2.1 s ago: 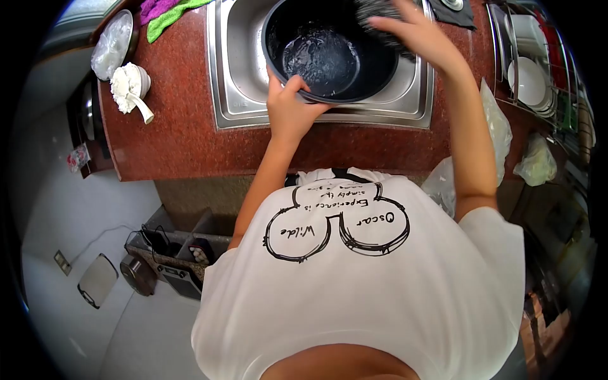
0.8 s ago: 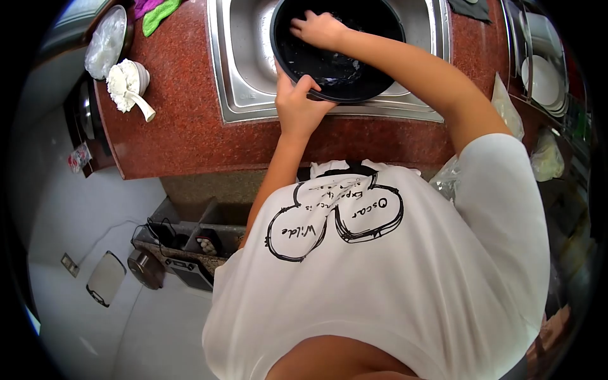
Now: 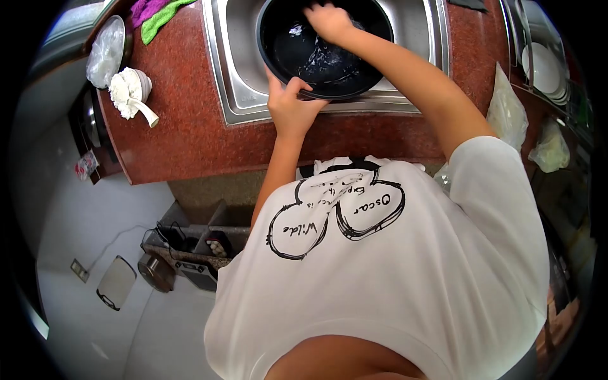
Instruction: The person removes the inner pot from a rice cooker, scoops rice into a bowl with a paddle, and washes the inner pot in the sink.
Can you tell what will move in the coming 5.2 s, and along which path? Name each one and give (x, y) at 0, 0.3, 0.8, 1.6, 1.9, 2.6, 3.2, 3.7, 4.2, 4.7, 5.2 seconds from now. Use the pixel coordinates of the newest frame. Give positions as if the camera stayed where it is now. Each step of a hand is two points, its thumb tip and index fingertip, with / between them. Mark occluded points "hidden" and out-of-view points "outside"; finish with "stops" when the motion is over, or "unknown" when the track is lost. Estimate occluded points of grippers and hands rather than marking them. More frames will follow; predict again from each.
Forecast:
copper-colored inner pot with black lining: (325, 43) (327, 44) (317, 38) (318, 47) (330, 44) (324, 49) (325, 45) (316, 43) (335, 39) (356, 29) (344, 48)
dark steel wool scourer: hidden hidden (341, 26) (287, 74) (328, 18) (331, 42) (331, 36) (325, 30) (319, 24) (313, 18) (281, 10)
left hand: (327, 91)/(306, 89) (327, 91)/(307, 87) (320, 87)/(298, 86) (322, 95)/(302, 90) (328, 92)/(309, 86) (323, 95)/(308, 90) (324, 91)/(313, 84) (312, 90)/(304, 81) (331, 87)/(320, 74) (369, 77)/(338, 61) (365, 78)/(332, 81)
right hand: (314, 26)/(309, 14) (324, 74)/(321, 72) (319, 30)/(321, 24) (285, 78)/(278, 71) (344, 43)/(337, 36) (329, 61)/(322, 54) (325, 55)/(320, 46) (295, 82)/(283, 76) (335, 83)/(326, 80) (319, 24)/(323, 17) outside

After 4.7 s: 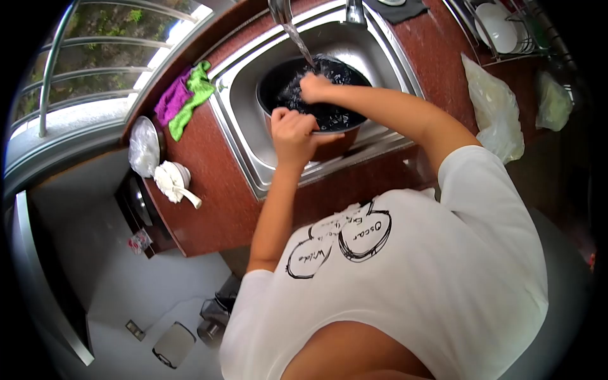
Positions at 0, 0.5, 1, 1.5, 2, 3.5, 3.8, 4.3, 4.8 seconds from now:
copper-colored inner pot with black lining: (314, 102) (310, 121) (299, 121) (294, 110) (301, 111) (293, 117) (295, 116) (301, 142) (266, 154)
dark steel wool scourer: (297, 93) (268, 97) (286, 95) (302, 94) hidden (293, 120) (308, 106) (335, 83) (360, 102)
left hand: (339, 135)/(310, 133) (335, 137)/(310, 150) (338, 135)/(312, 146) (333, 139)/(309, 151) (333, 136)/(309, 146) (327, 150)/(298, 151) (328, 136)/(297, 146) (294, 115)/(264, 132) (275, 116)/(246, 116)
right hand: (304, 97)/(305, 89) (261, 86)/(270, 78) (287, 150)/(284, 148) (314, 107)/(311, 105) (307, 148)/(304, 150) (308, 132)/(299, 131) (348, 129)/(339, 131) (322, 80)/(318, 77) (344, 79)/(349, 85)

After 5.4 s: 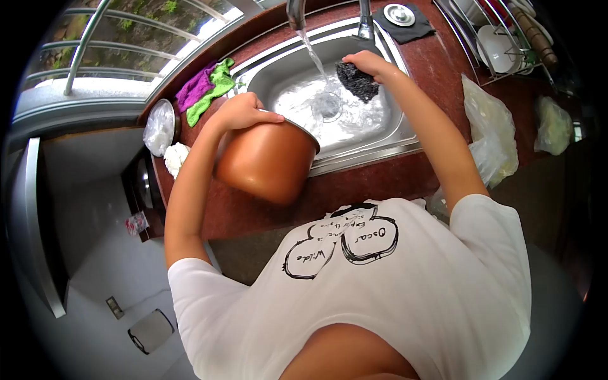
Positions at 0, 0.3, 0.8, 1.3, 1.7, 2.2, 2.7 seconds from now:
copper-colored inner pot with black lining: (267, 158) (264, 155) (278, 119) (322, 97) (333, 92) (348, 98) (348, 104)
dark steel wool scourer: (357, 81) (321, 31) hidden hidden hidden hidden hidden
left hand: (278, 119)/(253, 122) (275, 126)/(244, 128) (299, 133)/(261, 146) (325, 142)/(293, 140) (323, 137)/(313, 126) (344, 115)/(338, 86) (380, 133)/(382, 134)
right hand: (341, 58)/(342, 67) (317, 6)/(309, 15) (302, 23)/(300, 25) (365, 81)/(365, 76) (374, 76)/(379, 72) (387, 89)/(390, 82) (383, 86)/(383, 77)

